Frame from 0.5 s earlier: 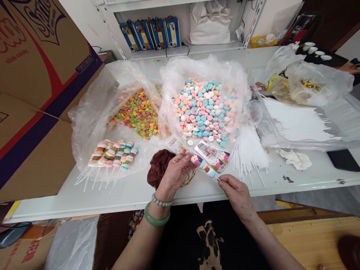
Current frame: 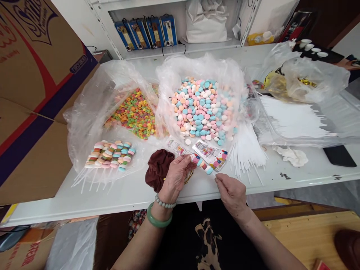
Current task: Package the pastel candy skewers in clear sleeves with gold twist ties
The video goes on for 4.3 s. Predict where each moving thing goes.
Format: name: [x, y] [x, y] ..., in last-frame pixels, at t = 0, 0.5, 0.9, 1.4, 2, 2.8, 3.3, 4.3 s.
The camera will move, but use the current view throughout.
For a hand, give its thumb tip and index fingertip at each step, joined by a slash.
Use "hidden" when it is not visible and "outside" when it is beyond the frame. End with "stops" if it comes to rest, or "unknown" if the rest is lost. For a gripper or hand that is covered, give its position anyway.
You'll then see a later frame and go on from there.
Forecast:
clear printed sleeve: [181, 151] [181, 149] [181, 149] [189, 149] [186, 156] [186, 158] [188, 159] [200, 163]
left hand: [191, 156]/[192, 157] [190, 155]/[192, 157] [194, 157]/[195, 160] [197, 161]/[199, 162] [190, 153]/[194, 155] [197, 160]/[197, 160] [199, 160]/[198, 160] [205, 165]/[206, 163]
right hand: [218, 180]/[215, 181] [214, 179]/[214, 180] [215, 178]/[213, 180] [213, 175]/[212, 179] [211, 178]/[211, 180] [213, 175]/[212, 181] [208, 173]/[210, 179] [206, 171]/[208, 181]

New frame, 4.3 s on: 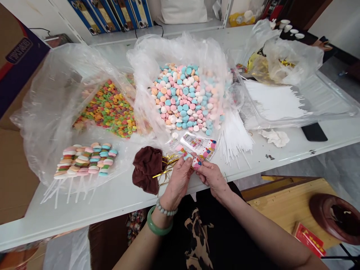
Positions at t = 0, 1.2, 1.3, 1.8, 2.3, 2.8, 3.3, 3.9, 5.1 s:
pastel candy skewer: [191, 159] [186, 160] [187, 159] [184, 160] [180, 162] [180, 157] [176, 162] [128, 164] [175, 151]
clear printed sleeve: [188, 156] [181, 156] [182, 155] [180, 156] [175, 159] [180, 157] [176, 162] [128, 164] [175, 151]
gold twist tie: hidden hidden hidden hidden hidden hidden hidden [164, 171] [170, 163]
left hand: [193, 157]/[195, 155] [199, 168]/[195, 158] [193, 162]/[193, 158] [191, 160]/[195, 159] [187, 157]/[192, 158] [191, 174]/[194, 182] [169, 181]/[167, 180] [130, 178]/[133, 184] [173, 162]/[173, 171]
right hand: [196, 164]/[199, 173] [200, 166]/[193, 160] [198, 169]/[193, 167] [189, 166]/[191, 172] [189, 171]/[185, 171] [196, 171]/[198, 167] [172, 162]/[174, 161] [171, 170]/[170, 174] [177, 166]/[179, 169]

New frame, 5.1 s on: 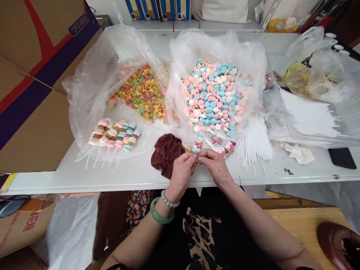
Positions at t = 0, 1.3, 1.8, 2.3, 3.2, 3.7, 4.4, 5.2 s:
pastel candy skewer: [199, 143] [219, 130] [173, 187] hidden hidden hidden hidden hidden
clear printed sleeve: [199, 143] [219, 130] [174, 187] hidden hidden hidden hidden hidden
gold twist tie: [192, 153] [199, 141] [180, 188] hidden hidden hidden hidden hidden
clear printed sleeve: [219, 143] [219, 143] [219, 143] [212, 140] [206, 151] [131, 165] [115, 171] [177, 147]
pastel candy skewer: hidden hidden hidden hidden hidden hidden [132, 131] [183, 140]
right hand: [198, 157]/[200, 161] [200, 141]/[198, 154] [177, 180]/[177, 189] [218, 147]/[216, 145] [216, 148]/[219, 156] [154, 161]/[155, 166] [144, 160]/[140, 165] [192, 153]/[194, 165]

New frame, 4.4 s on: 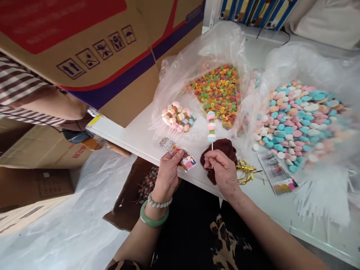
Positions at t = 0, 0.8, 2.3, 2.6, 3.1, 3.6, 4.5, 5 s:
clear printed sleeve: [178, 154] outside outside [352, 142] [347, 121] outside outside [308, 133]
pastel candy skewer: [211, 127] [276, 162] [294, 153] [278, 143] [292, 148] [317, 143] [301, 149] [293, 161]
left hand: [185, 150]/[184, 153] [288, 176]/[268, 174] [310, 159]/[285, 160] [278, 143]/[260, 145] [279, 129]/[260, 133] [297, 144]/[282, 149] [297, 149]/[280, 153] [263, 131]/[253, 136]
right hand: [211, 158]/[205, 160] [284, 181]/[275, 192] [297, 167]/[288, 178] [305, 165]/[284, 167] [311, 176]/[299, 170] [321, 157]/[301, 162] [301, 156]/[297, 169] [306, 182]/[289, 181]

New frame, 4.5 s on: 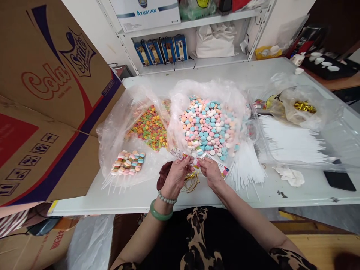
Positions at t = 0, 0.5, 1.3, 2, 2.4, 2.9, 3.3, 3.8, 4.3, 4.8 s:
clear printed sleeve: [184, 157] [175, 155] [173, 154] [173, 153] [178, 154] stops
pastel candy skewer: [199, 152] [204, 160] [199, 164] [197, 167] [197, 168] [194, 166] [191, 165] stops
left hand: [191, 157]/[191, 160] [176, 151]/[175, 155] [176, 151]/[176, 156] [179, 154]/[180, 156] [183, 156]/[184, 157] [181, 156]/[183, 158] [186, 158]/[186, 161] [189, 160]/[188, 164] [178, 156]/[180, 153] [175, 151]/[181, 152]
right hand: [197, 159]/[205, 165] [211, 172]/[208, 175] [211, 178]/[206, 179] [212, 178]/[208, 175] [207, 178]/[206, 182] [204, 177]/[203, 182] [201, 177]/[201, 183] [205, 176]/[202, 176] [199, 176]/[196, 180] [200, 175]/[198, 178]

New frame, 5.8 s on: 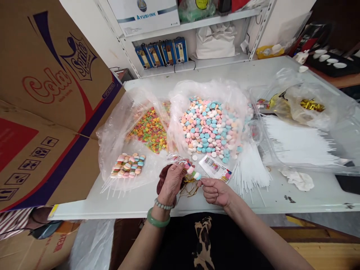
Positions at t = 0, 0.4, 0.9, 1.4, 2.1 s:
left hand: [185, 162]/[187, 162] [187, 165]/[189, 167] [186, 163]/[189, 170] [179, 158]/[183, 157] [182, 161]/[185, 162]
right hand: [201, 182]/[199, 186] [200, 176]/[200, 181] [205, 178]/[200, 173] [200, 176]/[199, 182] [202, 177]/[200, 181]

